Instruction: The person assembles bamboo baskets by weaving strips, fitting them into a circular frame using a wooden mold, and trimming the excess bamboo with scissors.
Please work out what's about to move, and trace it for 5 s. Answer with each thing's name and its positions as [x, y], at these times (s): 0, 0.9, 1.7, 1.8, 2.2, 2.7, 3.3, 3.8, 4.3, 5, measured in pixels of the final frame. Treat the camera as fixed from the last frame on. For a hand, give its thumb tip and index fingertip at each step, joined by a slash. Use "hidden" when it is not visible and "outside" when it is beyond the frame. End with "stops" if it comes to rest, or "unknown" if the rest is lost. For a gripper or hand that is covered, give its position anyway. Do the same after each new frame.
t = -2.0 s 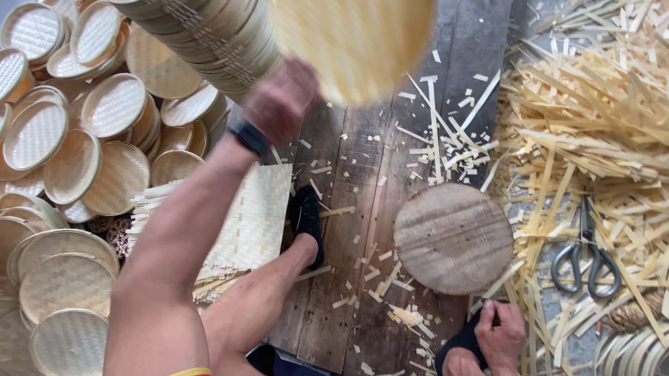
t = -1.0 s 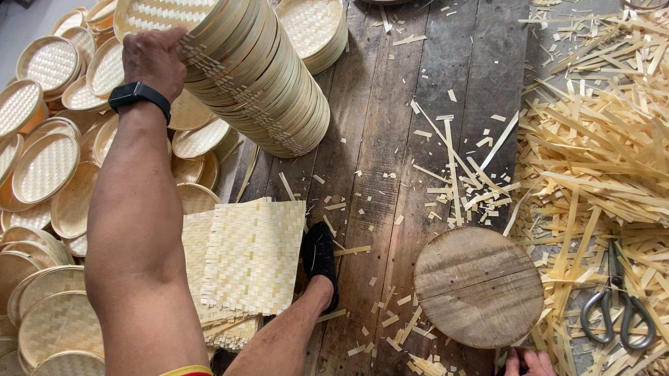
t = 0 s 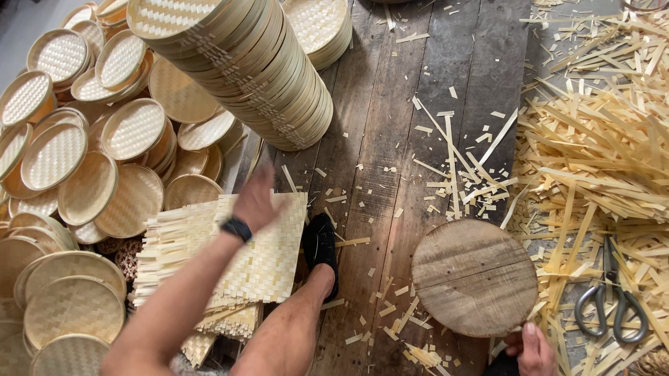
woven bamboo mat: [263, 251] [455, 256] [465, 264] [467, 265] [473, 266] [473, 263] [481, 263] stops
thin bamboo hoop: hidden hidden hidden hidden hidden outside outside outside outside [582, 312]
left hand: [284, 196]/[263, 160] [392, 285]/[408, 278] [399, 253]/[394, 247] [401, 253]/[395, 247] [444, 320]/[437, 327] [433, 311]/[434, 312] outside [623, 269]/[628, 261] [515, 269]/[522, 312] [445, 225]/[455, 249]
right hand: [528, 323]/[514, 328] [550, 313]/[515, 306] [517, 297]/[519, 297] [518, 297]/[519, 296] [520, 296]/[522, 297] outside outside outside [536, 317]/[555, 313] outside/[653, 292]

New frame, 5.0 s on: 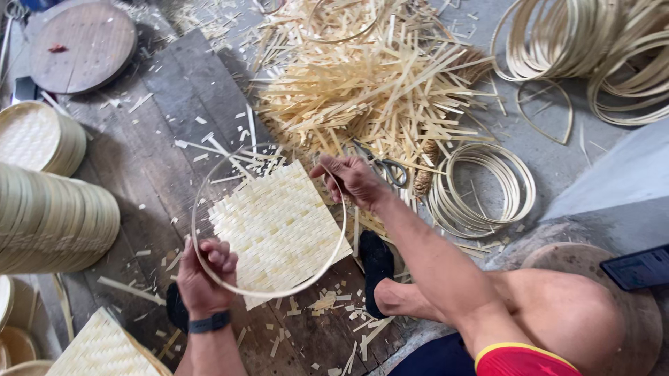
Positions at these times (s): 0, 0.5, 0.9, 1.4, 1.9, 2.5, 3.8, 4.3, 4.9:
thin bamboo hoop: [270, 221] [260, 220] [270, 249] [278, 251] [263, 229] [256, 230] [272, 237] stops
left hand: [183, 240]/[204, 249] [182, 242]/[197, 257] [194, 224]/[195, 248] [212, 242]/[223, 257] [198, 251]/[217, 259] [208, 264]/[208, 253] [238, 268]/[228, 264] [238, 268]/[231, 264] [234, 233]/[226, 229]
right hand: [324, 158]/[315, 177] [319, 168]/[311, 190] [311, 178]/[324, 198] [307, 181]/[327, 199] [314, 172]/[321, 195] [307, 199]/[308, 192] [316, 216]/[318, 208] [316, 217]/[318, 208] [275, 252]/[273, 222]

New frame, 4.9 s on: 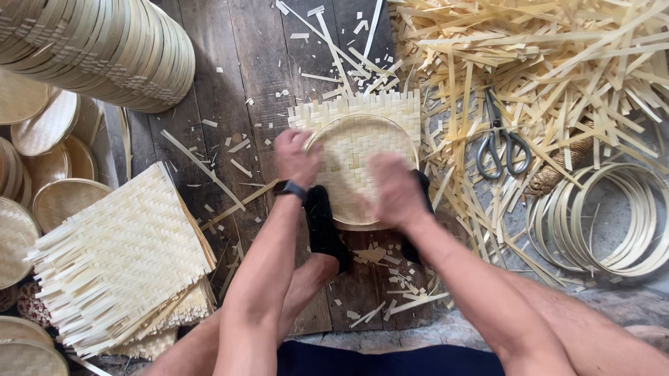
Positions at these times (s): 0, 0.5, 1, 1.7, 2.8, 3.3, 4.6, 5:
woven bamboo mat: [358, 162] [366, 163] [363, 164] [361, 177] [362, 171] [382, 167] [367, 175] [365, 177]
thin bamboo hoop: [362, 170] [364, 168] [362, 168] [361, 172] [365, 170] [387, 175] [371, 190] [366, 185]
round wooden mold: hidden hidden hidden hidden hidden [385, 160] [373, 187] [367, 183]
dark metal scissors: [499, 136] [499, 136] [499, 136] [499, 136] [499, 136] [499, 136] [488, 205] [428, 176]
left hand: [319, 149]/[312, 140] [354, 115]/[351, 115] [352, 114]/[350, 114] [336, 110]/[338, 121] [343, 132]/[330, 134] [364, 190]/[347, 176] [387, 212]/[378, 160] [400, 185]/[355, 155]
right hand: [360, 193]/[370, 160] [340, 221]/[336, 190] [346, 180]/[344, 171] [393, 115]/[395, 139] [353, 217]/[353, 189] [547, 159]/[553, 155] [467, 211]/[477, 214] [427, 191]/[448, 180]

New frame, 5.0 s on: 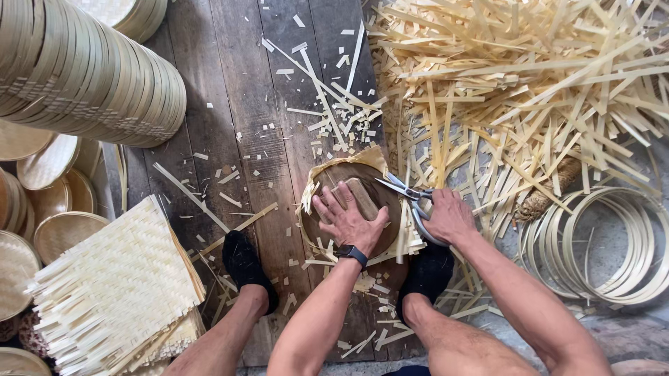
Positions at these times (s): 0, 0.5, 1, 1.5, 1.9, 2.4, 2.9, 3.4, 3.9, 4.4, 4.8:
woven bamboo mat: [353, 201] [358, 210] [357, 212] [357, 215] [355, 216] [355, 216] [354, 219] [353, 220] [350, 216] [354, 216] [351, 210]
dark metal scissors: [415, 201] [417, 193] [431, 190] [428, 189] [420, 184] [420, 186] [420, 188] [408, 188] [416, 190] [441, 178] [426, 202]
left hand: [386, 211]/[339, 182] [387, 223]/[355, 179] [380, 238]/[369, 184] [371, 251]/[383, 198] [375, 250]/[378, 196] [389, 235]/[366, 188] [375, 250]/[378, 200] [368, 258]/[382, 210] [384, 224]/[345, 185] [383, 231]/[358, 186] [379, 206]/[336, 180]
right hand: [416, 214]/[438, 202] [425, 197]/[443, 196] [434, 193]/[448, 192] [437, 191]/[453, 189] [438, 182]/[449, 185] [437, 190]/[445, 187] [442, 187]/[451, 185] [414, 191]/[431, 178] [424, 193]/[436, 186] [439, 192]/[457, 184] [427, 216]/[452, 203]

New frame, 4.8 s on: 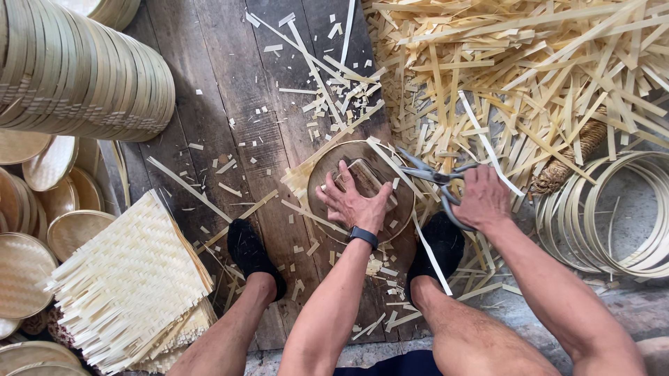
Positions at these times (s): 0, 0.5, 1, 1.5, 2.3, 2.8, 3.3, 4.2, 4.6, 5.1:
woven bamboo mat: [360, 193] [360, 193] [360, 196] [362, 198] [362, 200] [363, 205] [363, 206] [359, 208] [360, 210] hidden
thin bamboo hoop: [361, 193] [361, 193] [361, 196] [363, 201] [362, 203] stops
round wooden mold: [361, 193] [361, 193] [361, 195] [363, 200] [362, 202] [363, 205] stops
dark metal scissors: [440, 181] [432, 179] [445, 164] [416, 166] [427, 177] [429, 172] [428, 171] [422, 170] [418, 171] [491, 135]
left hand: [389, 187]/[342, 161] [390, 188]/[344, 162] [393, 194]/[350, 162] [382, 235]/[386, 181] [394, 210]/[338, 169] [388, 229]/[355, 167] [399, 219]/[362, 169] [375, 243]/[385, 194] [369, 250]/[389, 202] [366, 164]/[354, 151]
right hand: [442, 195]/[469, 180] [444, 186]/[463, 185] [444, 180]/[470, 173] [430, 180]/[449, 163] [435, 192]/[460, 187] [450, 174]/[463, 175] [438, 180]/[461, 177] [443, 176]/[454, 171] [431, 177]/[444, 172] [461, 173]/[478, 162]

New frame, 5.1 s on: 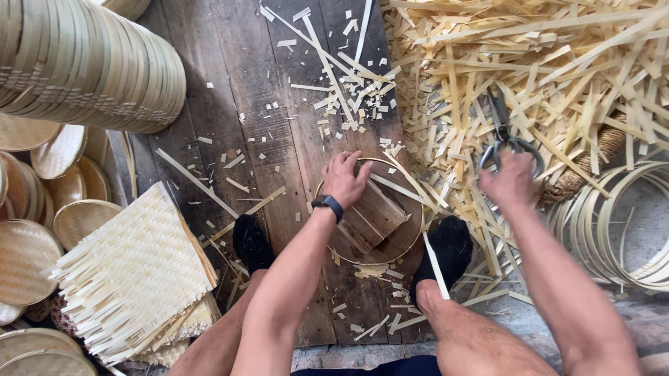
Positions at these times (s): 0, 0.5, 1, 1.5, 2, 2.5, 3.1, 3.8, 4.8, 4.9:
woven bamboo mat: hidden hidden hidden hidden hidden hidden [369, 174] [296, 165] [353, 178] [347, 171]
thin bamboo hoop: [370, 211] [369, 215] [369, 213] [370, 217] [370, 197] [369, 194] [371, 177] [296, 165] [353, 178] [347, 171]
round wooden mold: [370, 212] [369, 216] [368, 214] [369, 216] [369, 196] [368, 193] [389, 179] [387, 196] [371, 211] hidden
left hand: [375, 166]/[363, 152] [381, 160]/[372, 160] [321, 190]/[318, 190] [319, 194]/[319, 193] [340, 228]/[344, 227] [350, 233]/[348, 232] [358, 216]/[343, 180] [219, 167]/[238, 159] [399, 223]/[393, 196] [382, 227]/[387, 204]
right hand: [471, 177]/[489, 167] [413, 198]/[421, 204] [500, 148]/[489, 142] [418, 205]/[417, 201] [417, 215]/[416, 216] [414, 212]/[414, 206] [374, 214]/[417, 156] [412, 210]/[396, 188] [427, 231]/[427, 214] [450, 207]/[450, 196]

